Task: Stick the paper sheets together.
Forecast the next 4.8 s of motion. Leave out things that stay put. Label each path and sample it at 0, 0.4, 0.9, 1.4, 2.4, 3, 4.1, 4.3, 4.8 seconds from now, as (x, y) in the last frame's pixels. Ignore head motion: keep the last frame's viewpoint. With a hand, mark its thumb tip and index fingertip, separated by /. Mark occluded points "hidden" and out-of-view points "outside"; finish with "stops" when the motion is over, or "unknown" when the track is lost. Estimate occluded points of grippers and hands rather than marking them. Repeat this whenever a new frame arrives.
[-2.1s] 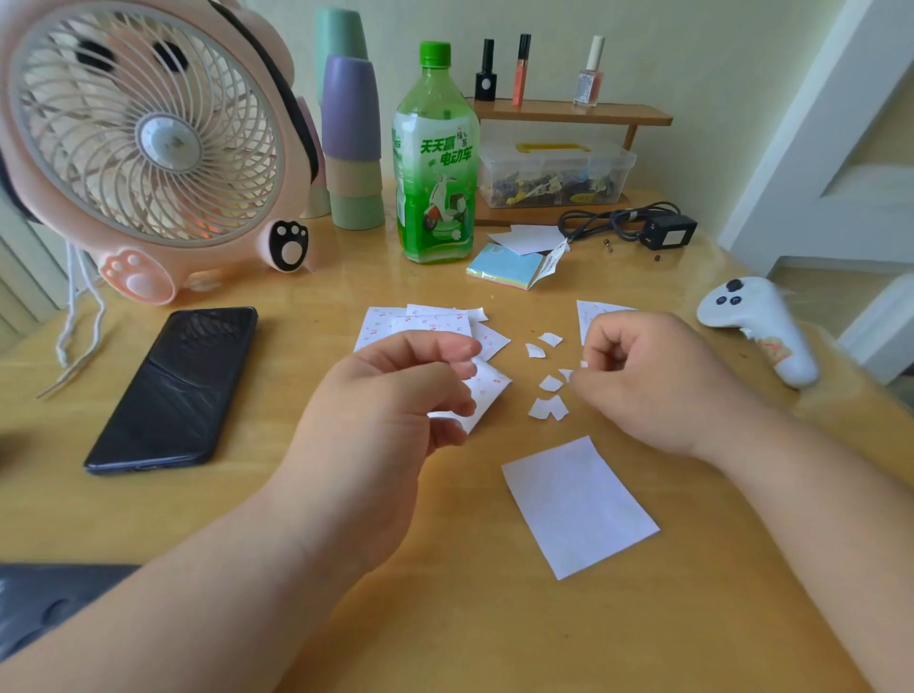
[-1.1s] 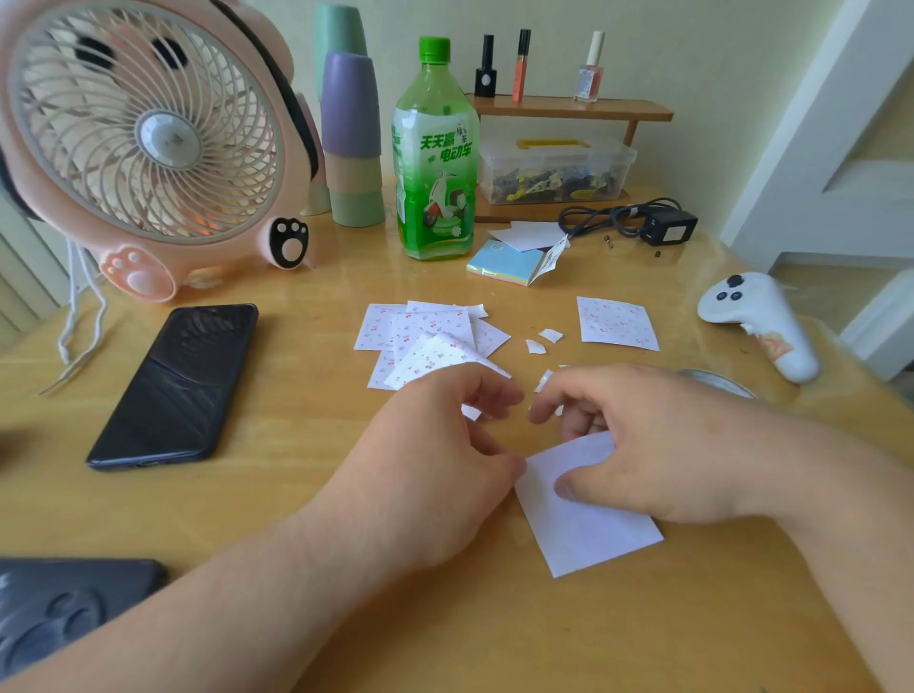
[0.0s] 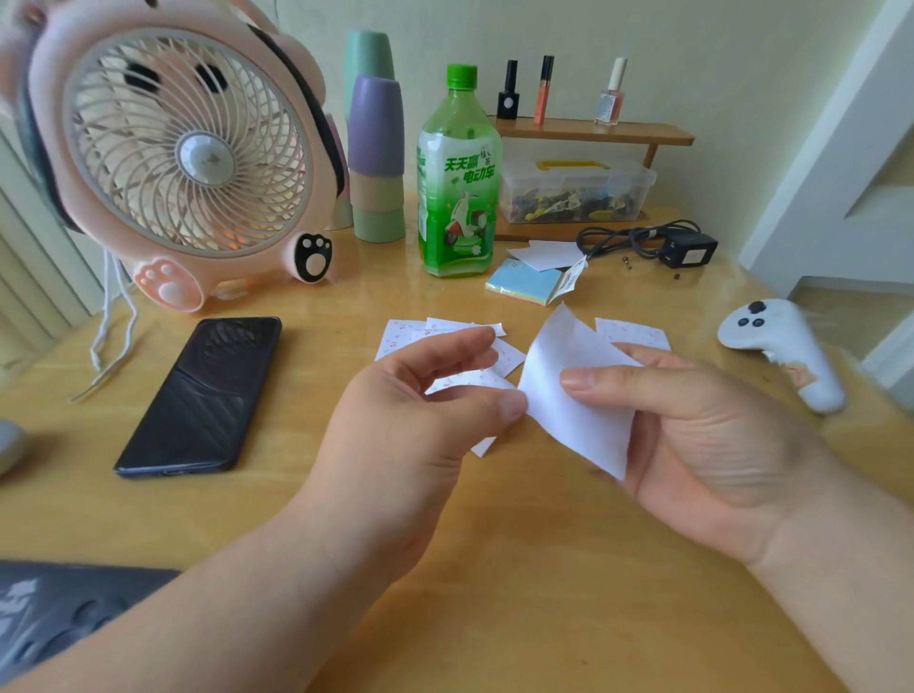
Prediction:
white-backed patterned paper sheet: (583, 393) (591, 381) (602, 378) (593, 389) (571, 359) (573, 403) (548, 442) (537, 410) (532, 417)
left hand: (524, 410)/(504, 333) (514, 409)/(500, 337) (521, 406)/(527, 303) (542, 407)/(549, 338) (535, 387)/(550, 396) (529, 405)/(535, 365) (484, 403)/(400, 302) (464, 354)/(450, 346) (511, 422)/(501, 420)
right hand: (565, 391)/(536, 346) (548, 390)/(550, 352) (571, 382)/(579, 379) (570, 385)/(561, 401) (623, 290)/(569, 418) (578, 413)/(567, 380) (540, 415)/(537, 441) (554, 400)/(521, 406) (493, 493)/(512, 439)

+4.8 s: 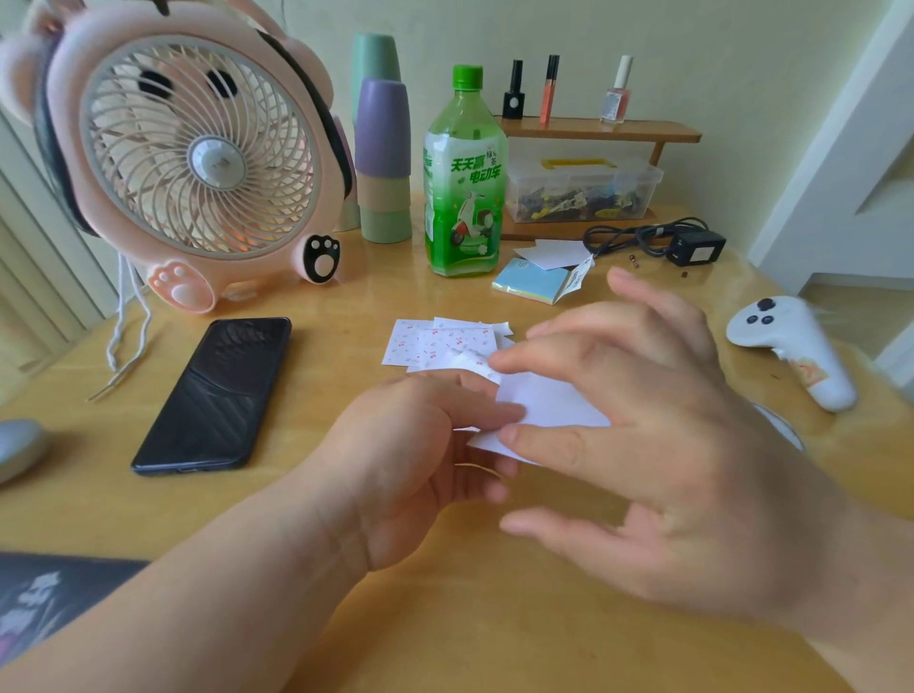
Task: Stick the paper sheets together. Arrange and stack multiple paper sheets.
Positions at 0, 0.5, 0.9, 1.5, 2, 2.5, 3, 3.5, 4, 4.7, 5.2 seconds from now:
white-backed patterned paper sheet: (540, 414) (543, 449) (547, 498) stops
cherry-patterned paper sheet: (466, 364) (466, 364) (466, 364) (466, 364) (468, 401) (527, 329) (514, 355) (553, 345) hidden (585, 374) (589, 372)
cherry-patterned paper sheet: hidden hidden hidden hidden hidden (534, 328) (517, 368) (552, 368) (563, 340) (440, 337) (467, 398)
left hand: (519, 419)/(509, 416) (513, 425)/(542, 416) (434, 323)/(436, 368) (432, 301)/(449, 336) (433, 297)/(443, 327) (438, 315)/(446, 351) (486, 321)/(497, 353) (515, 379)/(542, 362) (576, 391)/(557, 368) (416, 331)/(442, 331) (480, 347)/(483, 357)
right hand: (501, 488)/(520, 435) (571, 405)/(570, 318) (578, 454)/(550, 402) (544, 395)/(525, 362) (544, 385)/(520, 387) (589, 337)/(588, 354) (574, 397)/(581, 413) (567, 349)/(547, 404) (576, 359)/(543, 386) (599, 380)/(603, 376) (594, 375)/(593, 349)

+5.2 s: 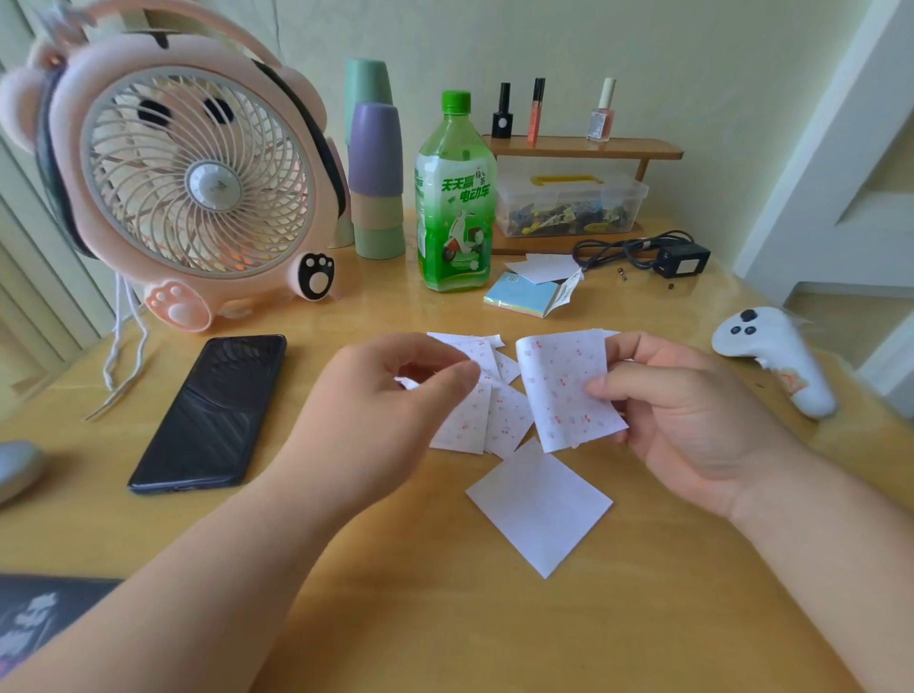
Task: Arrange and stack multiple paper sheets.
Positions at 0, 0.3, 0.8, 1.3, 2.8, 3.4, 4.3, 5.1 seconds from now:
white-backed patterned paper sheet: (540, 504) (540, 504) (540, 504) (540, 504) (565, 522) (569, 512) (531, 468) (533, 491)
cherry-patterned paper sheet: (570, 389) (546, 414) (557, 437) (581, 416) (605, 357) (609, 366) (635, 344) (612, 379)
left hand: (470, 363)/(473, 372) (512, 432)/(520, 406) (507, 392)/(501, 421) (531, 444)/(530, 414) (522, 493)/(537, 439) (532, 472)/(516, 491) (487, 455)/(544, 404) (517, 443)/(498, 454)
right hand: (582, 388)/(579, 363) (573, 411)/(551, 374) (548, 426)/(543, 419) (564, 408)/(602, 411) (601, 350)/(630, 263) (605, 351)/(609, 309) (629, 326)/(627, 249) (641, 383)/(570, 354)

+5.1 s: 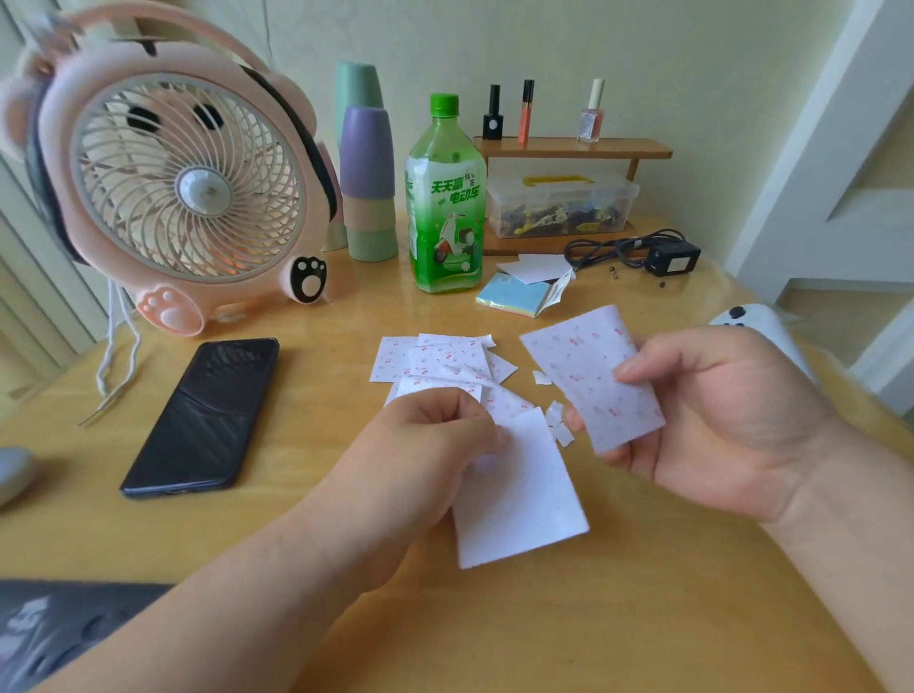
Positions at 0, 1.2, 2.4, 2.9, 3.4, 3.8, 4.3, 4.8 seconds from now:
white-backed patterned paper sheet: (517, 489) (498, 431) (553, 424) (542, 439) (552, 434) (553, 438) (560, 441) (574, 442)
cherry-patterned paper sheet: (596, 377) (575, 422) (567, 418) (584, 416) (593, 419) (591, 423) (595, 431) (592, 435)
left hand: (503, 442)/(485, 453) (489, 415)/(495, 379) (513, 411)/(511, 383) (515, 411)/(527, 364) (519, 411)/(533, 355) (522, 413)/(535, 363) (524, 429)/(533, 374) (529, 420)/(536, 380)
right hand: (622, 381)/(554, 353) (570, 415)/(538, 408) (564, 406)/(512, 399) (583, 408)/(514, 388) (586, 396)/(507, 391) (586, 404)/(508, 395) (568, 399)/(497, 384) (581, 421)/(512, 411)

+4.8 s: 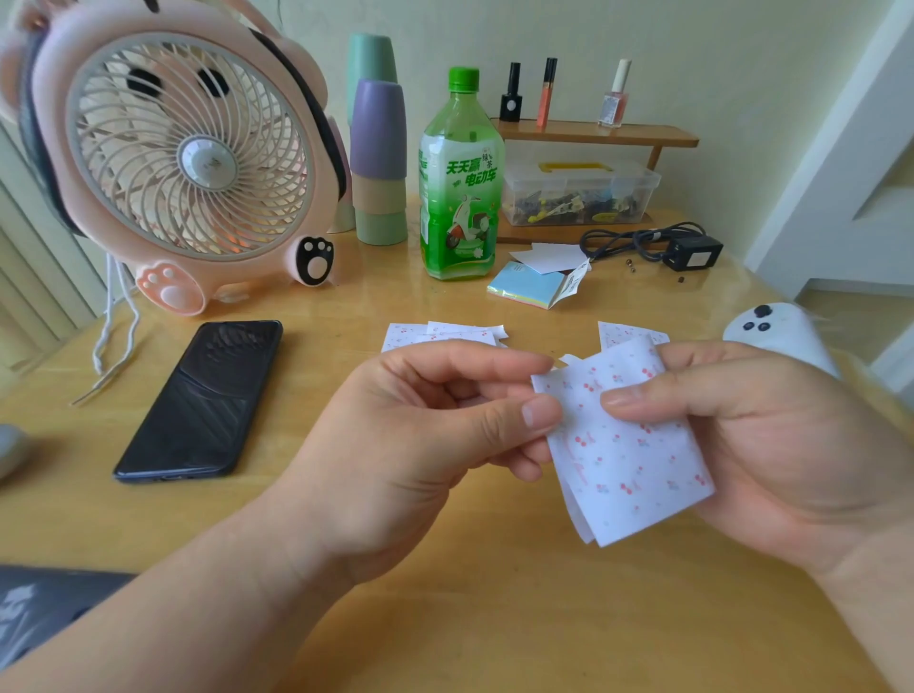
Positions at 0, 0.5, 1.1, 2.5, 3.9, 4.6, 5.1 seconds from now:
white-backed patterned paper sheet: (607, 446) (605, 454) (604, 444) (571, 346) (579, 434) (558, 368) (546, 378)
cherry-patterned paper sheet: (624, 439) (624, 446) (621, 435) (575, 366) (579, 432) (565, 368) (554, 377)
left hand: (556, 420)/(565, 376) (563, 444)/(566, 389) (558, 434)/(554, 391) (543, 395)/(547, 402) (553, 422)/(539, 398) (522, 377)/(501, 387) (517, 371)/(501, 393)
right hand: (610, 422)/(531, 408) (599, 415)/(517, 403) (599, 418)/(525, 422) (607, 397)/(577, 349) (582, 379)/(572, 395) (554, 436)/(516, 389) (543, 440)/(506, 407)

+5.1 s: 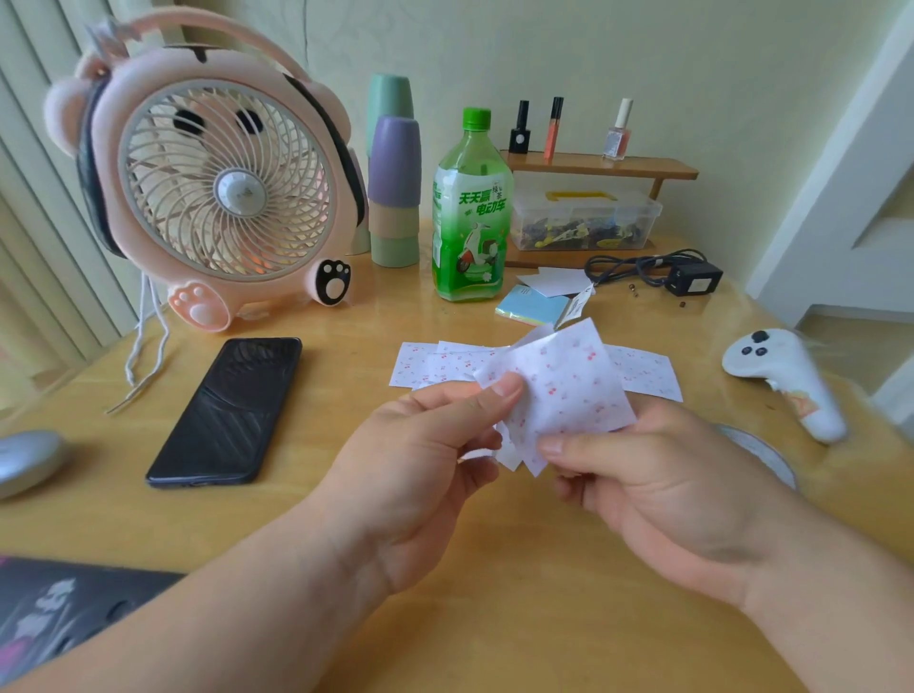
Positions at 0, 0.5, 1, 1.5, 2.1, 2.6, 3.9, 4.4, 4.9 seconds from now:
white-backed patterned paper sheet: (550, 396) (535, 376) (551, 396) (529, 400) (531, 433) (527, 437) (588, 424) (579, 411) (579, 432)
cherry-patterned paper sheet: (557, 396) (542, 373) (557, 395) (532, 396) (531, 428) (523, 443) (593, 428) (583, 413) (579, 431)
left hand: (523, 389)/(508, 409) (514, 384)/(479, 408) (524, 393)/(489, 423) (597, 462)/(508, 474) (532, 431)/(509, 470) (491, 410)/(480, 445) (526, 431)/(533, 445) (521, 402)/(530, 422) (532, 407)/(539, 427)
right hand: (547, 454)/(512, 423) (535, 451)/(493, 406) (532, 474)/(488, 410) (537, 465)/(511, 471) (516, 488)/(535, 521) (535, 482)/(552, 512) (577, 378)/(585, 387) (577, 395)/(581, 391) (590, 397)/(584, 415)

